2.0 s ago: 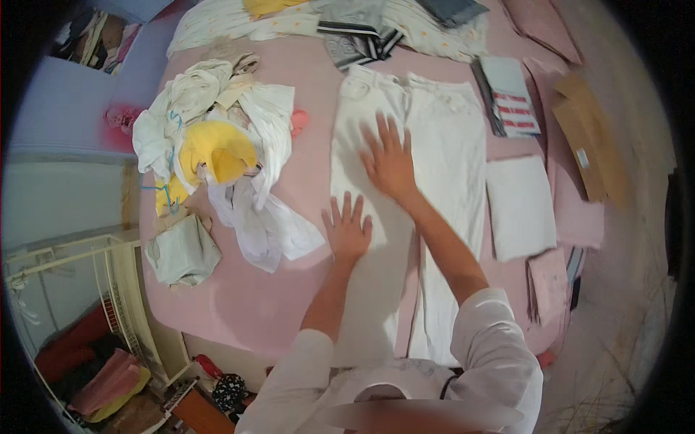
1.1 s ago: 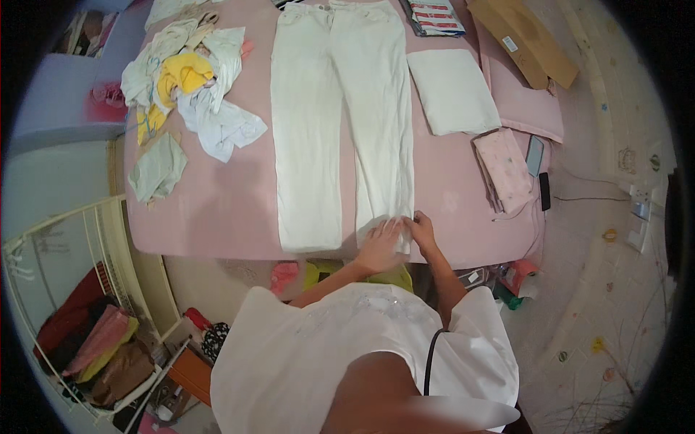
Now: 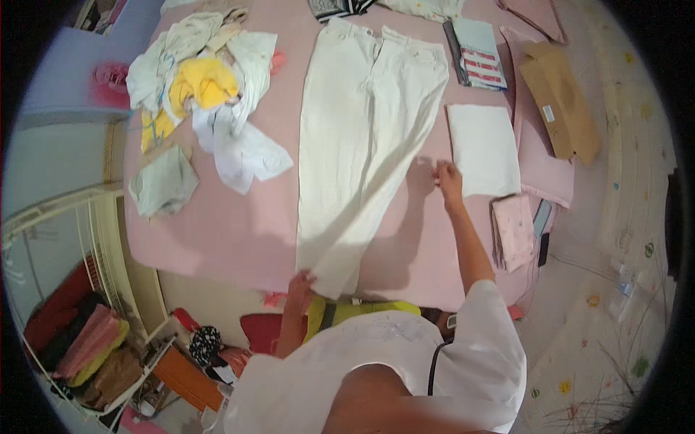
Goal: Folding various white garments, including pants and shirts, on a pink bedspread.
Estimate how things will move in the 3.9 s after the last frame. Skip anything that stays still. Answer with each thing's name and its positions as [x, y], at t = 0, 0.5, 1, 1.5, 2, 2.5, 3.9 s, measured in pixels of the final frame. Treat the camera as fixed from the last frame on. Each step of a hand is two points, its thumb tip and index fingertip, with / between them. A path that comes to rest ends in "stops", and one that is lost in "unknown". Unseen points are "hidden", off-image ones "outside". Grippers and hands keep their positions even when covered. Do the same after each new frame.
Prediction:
white pants: [361, 146] [378, 145] [351, 140] [348, 146] [340, 152] [349, 157] [360, 143]
left hand: [318, 276]/[318, 269] [329, 304]/[331, 299] [290, 297]/[292, 289] [308, 287]/[310, 281] [301, 286]/[300, 272] [315, 288]/[311, 281] [348, 165]/[345, 146]
right hand: [444, 164]/[441, 166] [456, 77]/[460, 77] [339, 24]/[337, 17] [365, 88]/[388, 71] [343, 210]/[350, 212] [363, 241]/[367, 241] [352, 69]/[351, 47]

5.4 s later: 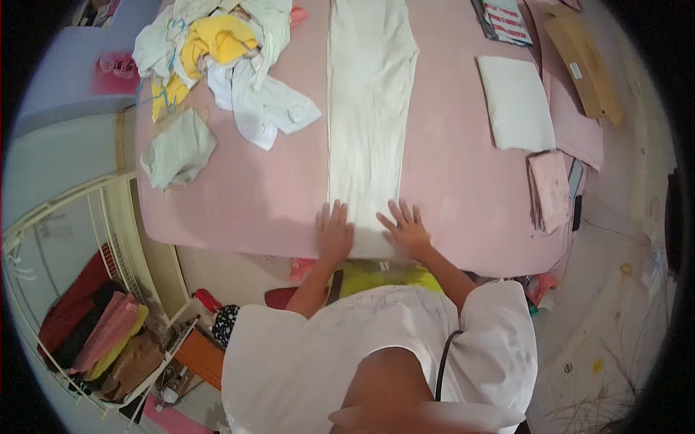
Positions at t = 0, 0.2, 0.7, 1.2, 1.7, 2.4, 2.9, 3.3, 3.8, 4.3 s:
white pants: [369, 114] [364, 124] [367, 122] [379, 136] [380, 110] [375, 71] [373, 77] [372, 75] [370, 78] [386, 141]
left hand: [349, 224]/[341, 204] [337, 259]/[329, 242] [349, 234]/[341, 229] [352, 272]/[351, 263] [349, 188]/[350, 178] [347, 16]/[342, 13] [368, 40]/[367, 22] [351, 82]/[346, 63] [341, 130]/[323, 114] [352, 196]/[342, 183]
right hand: [385, 232]/[381, 208] [390, 272]/[391, 256] [387, 232]/[390, 224] [400, 268]/[406, 258] [421, 185]/[419, 178] [400, 18]/[410, 10] [381, 36]/[385, 20] [406, 88]/[409, 69] [419, 137]/[430, 122] [412, 201]/[424, 181]

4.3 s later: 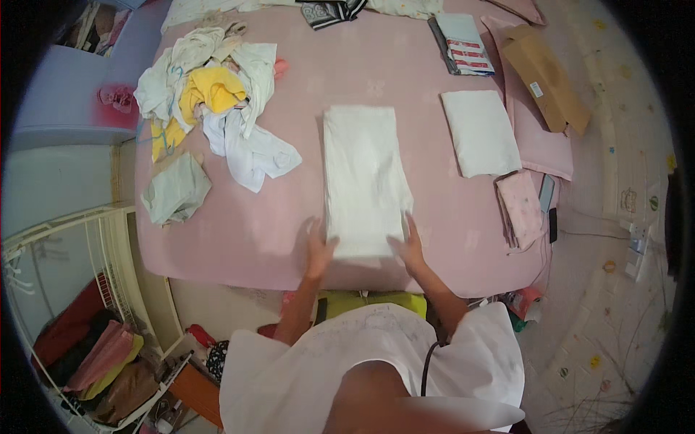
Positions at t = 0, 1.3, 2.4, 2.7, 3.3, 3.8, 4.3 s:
white pants: [365, 181] [375, 211] [372, 210] [372, 199] [366, 195] [374, 182] [378, 175]
left hand: [335, 233]/[327, 221] [338, 271]/[351, 262] [334, 274]/[348, 260] [338, 236]/[341, 226] [332, 220]/[339, 211] [345, 158]/[347, 152] [358, 147]/[351, 131]
right hand: [390, 235]/[400, 216] [425, 264]/[409, 257] [414, 247]/[388, 233] [406, 242]/[396, 224] [404, 236]/[385, 215] [389, 228]/[389, 208] [392, 188]/[404, 167]

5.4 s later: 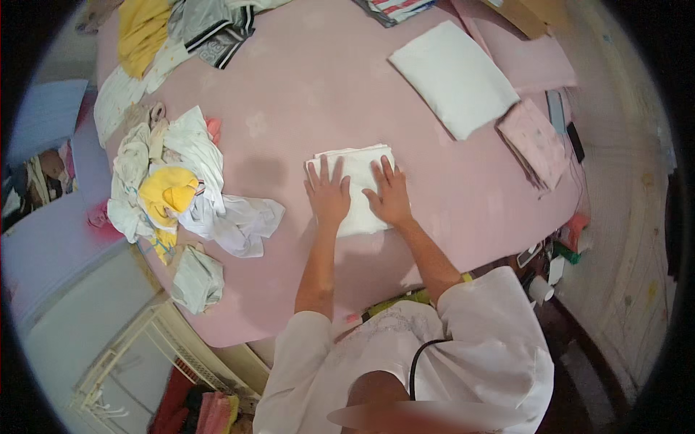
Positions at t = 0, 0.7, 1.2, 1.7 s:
white pants: [356, 190] [440, 108] [458, 83] [454, 84]
left hand: [349, 178]/[338, 158] [429, 82]/[412, 57] [461, 74]/[457, 52] [460, 80]/[459, 63]
right hand: [370, 189]/[378, 162] [452, 127]/[472, 112] [469, 102]/[489, 100] [469, 71]/[469, 57]

